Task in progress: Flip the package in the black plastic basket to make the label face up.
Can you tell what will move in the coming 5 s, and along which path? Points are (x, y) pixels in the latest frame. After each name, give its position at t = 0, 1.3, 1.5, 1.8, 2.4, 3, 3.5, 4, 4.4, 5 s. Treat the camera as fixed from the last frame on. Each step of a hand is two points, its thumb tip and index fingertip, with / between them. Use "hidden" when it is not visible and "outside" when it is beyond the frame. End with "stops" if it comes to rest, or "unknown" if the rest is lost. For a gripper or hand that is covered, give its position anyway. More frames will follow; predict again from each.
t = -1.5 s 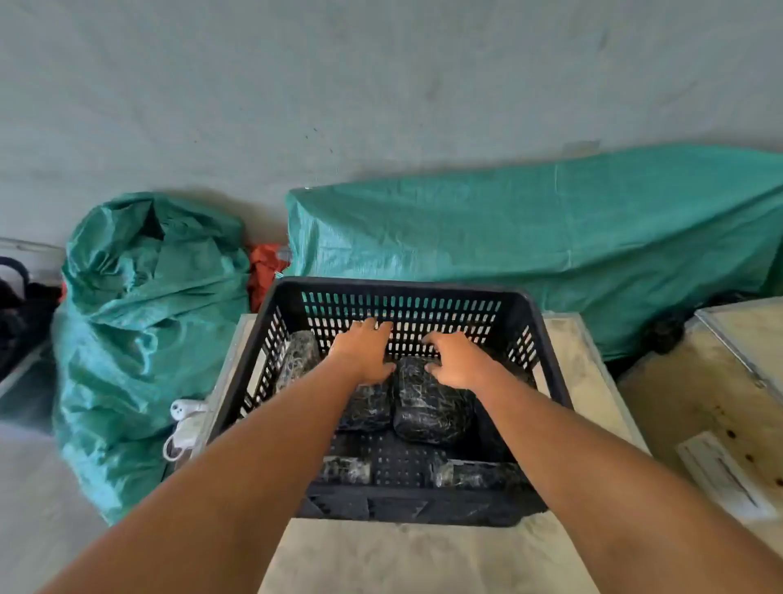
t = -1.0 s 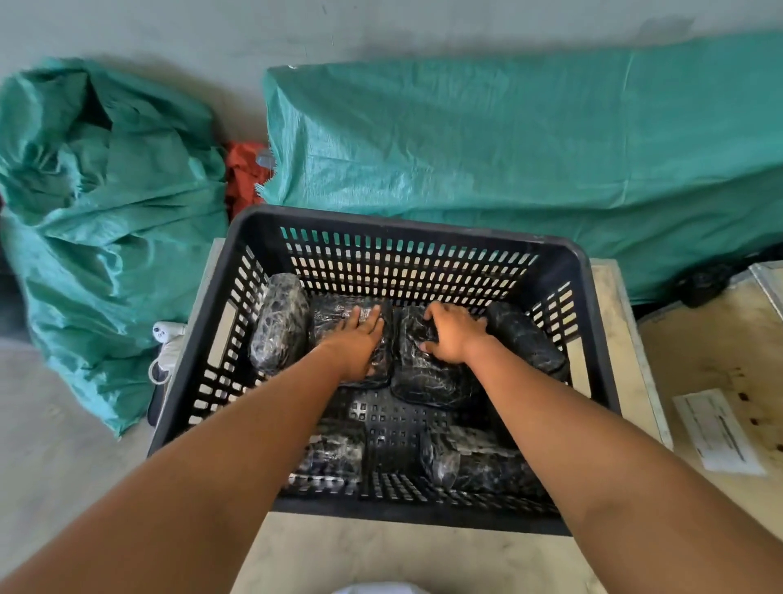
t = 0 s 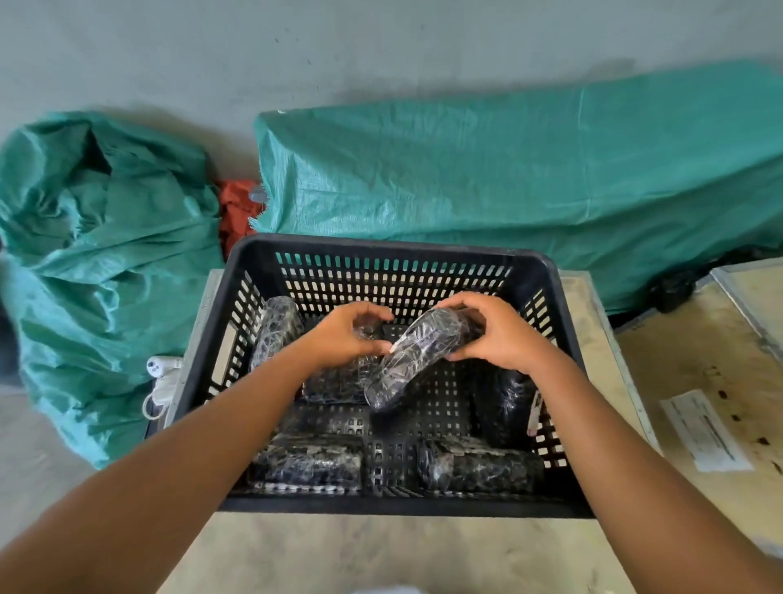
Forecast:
black plastic-wrapped package: (418, 353) (427, 352) (429, 353) (429, 351) (445, 392) stops
matte black package: (504, 402) (504, 402) (504, 402) (504, 402) (499, 372) (506, 368) (531, 324) (515, 316) (487, 323) (435, 338)
left hand: (392, 350)/(397, 315) (418, 374)/(414, 322) (416, 381)/(406, 334) (417, 381)/(410, 342) (412, 381)/(411, 345) (439, 355)/(452, 317) (479, 368)/(509, 307) (441, 272)/(472, 235) (464, 306)/(442, 221) (421, 359)/(420, 300)
right hand: (446, 363)/(436, 313) (416, 388)/(444, 320) (420, 393)/(446, 332) (426, 371)/(443, 328) (491, 391)/(514, 337) (500, 350)/(510, 313) (530, 266)/(530, 263) (537, 319)/(563, 220) (475, 370)/(500, 270) (452, 364)/(454, 320)

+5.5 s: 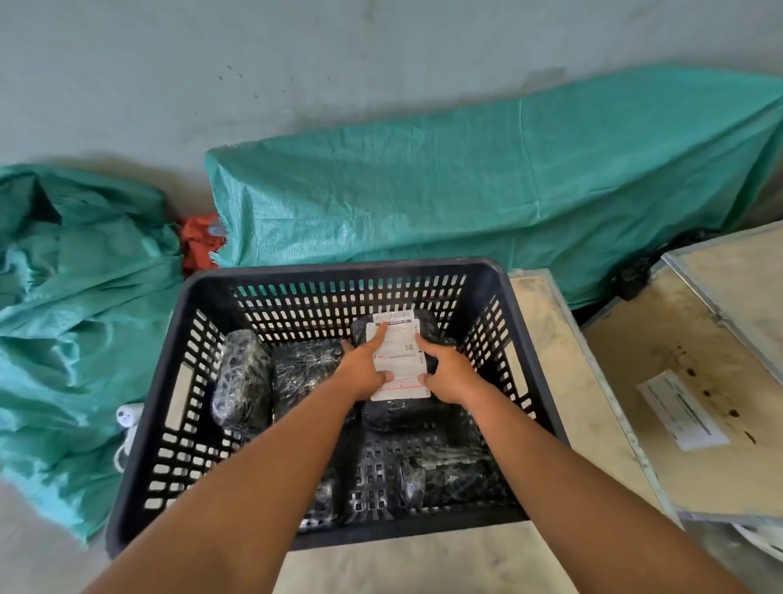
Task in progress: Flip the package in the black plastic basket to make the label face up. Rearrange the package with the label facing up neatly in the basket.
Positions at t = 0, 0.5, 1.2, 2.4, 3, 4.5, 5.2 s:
matte black package: (396, 358) (417, 402) stops
black bubble-wrapped package: (453, 478) (442, 463) (447, 447) (430, 323) (399, 349) (394, 359) (394, 359)
black bubble-wrapped package: (242, 380) (242, 380) (242, 380) (242, 380) (242, 380) (222, 389) (210, 390)
left hand: (387, 377)/(383, 320) (433, 485)/(440, 429) (428, 467)/(439, 415) (413, 349)/(392, 243) (393, 370)/(361, 304) (195, 381)/(192, 341) (183, 379)/(184, 341)
right hand: (421, 380)/(418, 336) (485, 490)/(463, 464) (478, 438)/(457, 426) (458, 314)/(458, 257) (398, 357)/(411, 301) (287, 410)/(286, 371) (300, 422)/(291, 377)

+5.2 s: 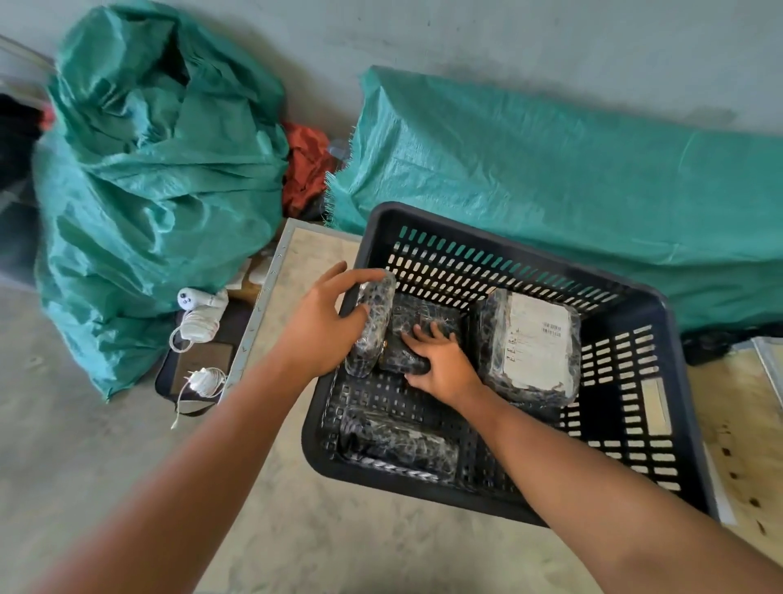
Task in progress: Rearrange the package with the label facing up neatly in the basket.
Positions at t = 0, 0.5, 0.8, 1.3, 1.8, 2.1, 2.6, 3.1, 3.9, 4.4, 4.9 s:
black plastic-wrapped package: (418, 337) (448, 333) (483, 337) (462, 332) (439, 331) (439, 331) (429, 347) (421, 348) (448, 379) stops
black bubble-wrapped package: (371, 322) (375, 327) (385, 312) (385, 312) (385, 312) (385, 312) (385, 312) (385, 312) (407, 338) (381, 324) (388, 334)
left hand: (362, 305)/(386, 270) (369, 306)/(377, 264) (454, 326)/(468, 246) (449, 327)/(458, 280) (432, 323)/(432, 282) (414, 337)/(428, 287) (406, 361)/(415, 309) (400, 365)/(406, 314) (437, 275)/(449, 248) (367, 331)/(370, 272) (367, 329)/(369, 270)
right hand: (406, 376)/(405, 330) (459, 321)/(464, 288) (498, 303)/(497, 284) (498, 318)/(497, 276) (439, 351)/(469, 300) (437, 360)/(461, 307) (429, 380)/(447, 329) (428, 369)/(448, 334) (422, 327)/(423, 305) (360, 347)/(380, 300) (383, 336)/(395, 298)

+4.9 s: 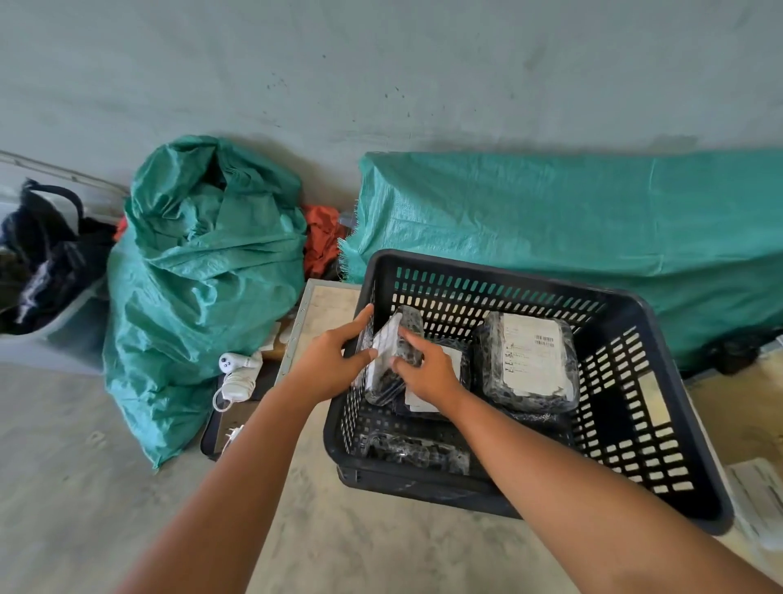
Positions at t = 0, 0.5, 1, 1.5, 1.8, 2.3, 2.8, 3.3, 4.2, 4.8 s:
black bubble-wrapped package: (393, 355) (481, 356) (533, 324) (492, 304) (467, 328) (458, 344) (459, 338) (482, 337) (543, 370) (543, 370)
black bubble-wrapped package: (414, 452) (414, 452) (414, 452) (414, 452) (414, 452) (414, 452) (414, 452) (414, 452) (428, 436) (455, 405)
left hand: (373, 350)/(370, 303) (387, 339)/(377, 290) (449, 333)/(451, 243) (439, 327)/(429, 262) (429, 343)/(421, 285) (427, 374)/(420, 320) (421, 369)/(419, 314) (434, 334)/(429, 296) (401, 454)/(419, 410) (439, 395)/(473, 362)
right hand: (391, 360)/(399, 328) (479, 321)/(469, 301) (538, 269)/(510, 251) (479, 328)/(493, 268) (448, 356)/(468, 300) (432, 376)/(459, 325) (434, 371)/(461, 324) (452, 369)/(457, 331) (458, 449)/(443, 426) (481, 399)/(477, 385)

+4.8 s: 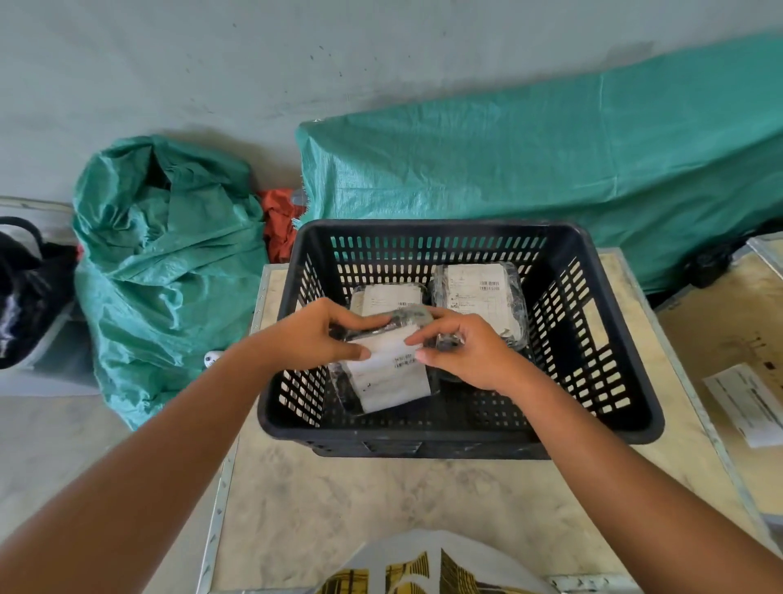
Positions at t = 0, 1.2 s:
black bubble-wrapped package: (385, 364) (389, 273)
left hand: (368, 357)/(393, 319) (374, 301)/(360, 242)
right hand: (413, 354)/(404, 341) (403, 277)/(409, 236)

